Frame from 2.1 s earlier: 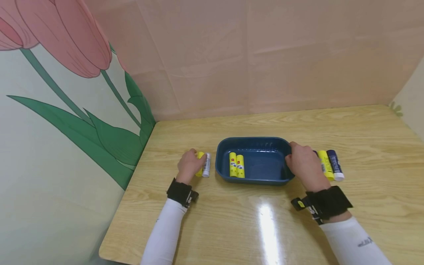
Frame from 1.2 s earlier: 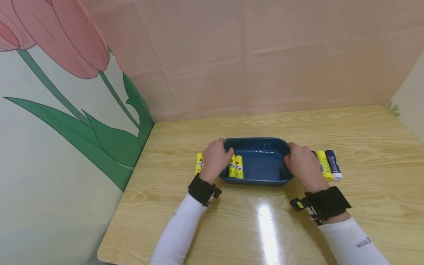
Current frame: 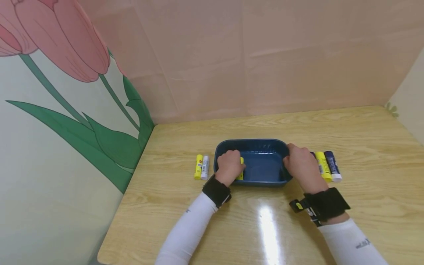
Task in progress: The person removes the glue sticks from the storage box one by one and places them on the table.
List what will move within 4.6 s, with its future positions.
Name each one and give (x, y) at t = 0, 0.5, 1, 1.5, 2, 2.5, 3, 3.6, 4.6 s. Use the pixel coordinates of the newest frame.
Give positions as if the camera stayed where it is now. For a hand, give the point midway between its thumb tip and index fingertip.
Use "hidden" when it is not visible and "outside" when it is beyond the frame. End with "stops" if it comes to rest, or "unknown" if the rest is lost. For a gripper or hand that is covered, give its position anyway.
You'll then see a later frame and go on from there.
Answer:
yellow glue stick: hidden (241, 168) (241, 169) (242, 168) (242, 167) (240, 164) (236, 160) (222, 157) (192, 159)

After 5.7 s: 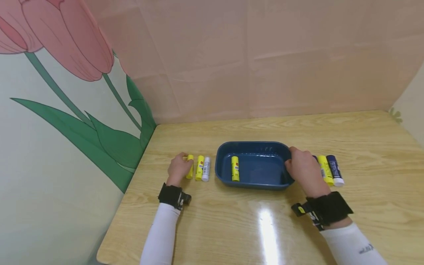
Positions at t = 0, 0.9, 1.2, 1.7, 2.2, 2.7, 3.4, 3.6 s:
left hand: (200, 157) (200, 157) (201, 157) (203, 157) (202, 157) (201, 156) (204, 153) (208, 150)

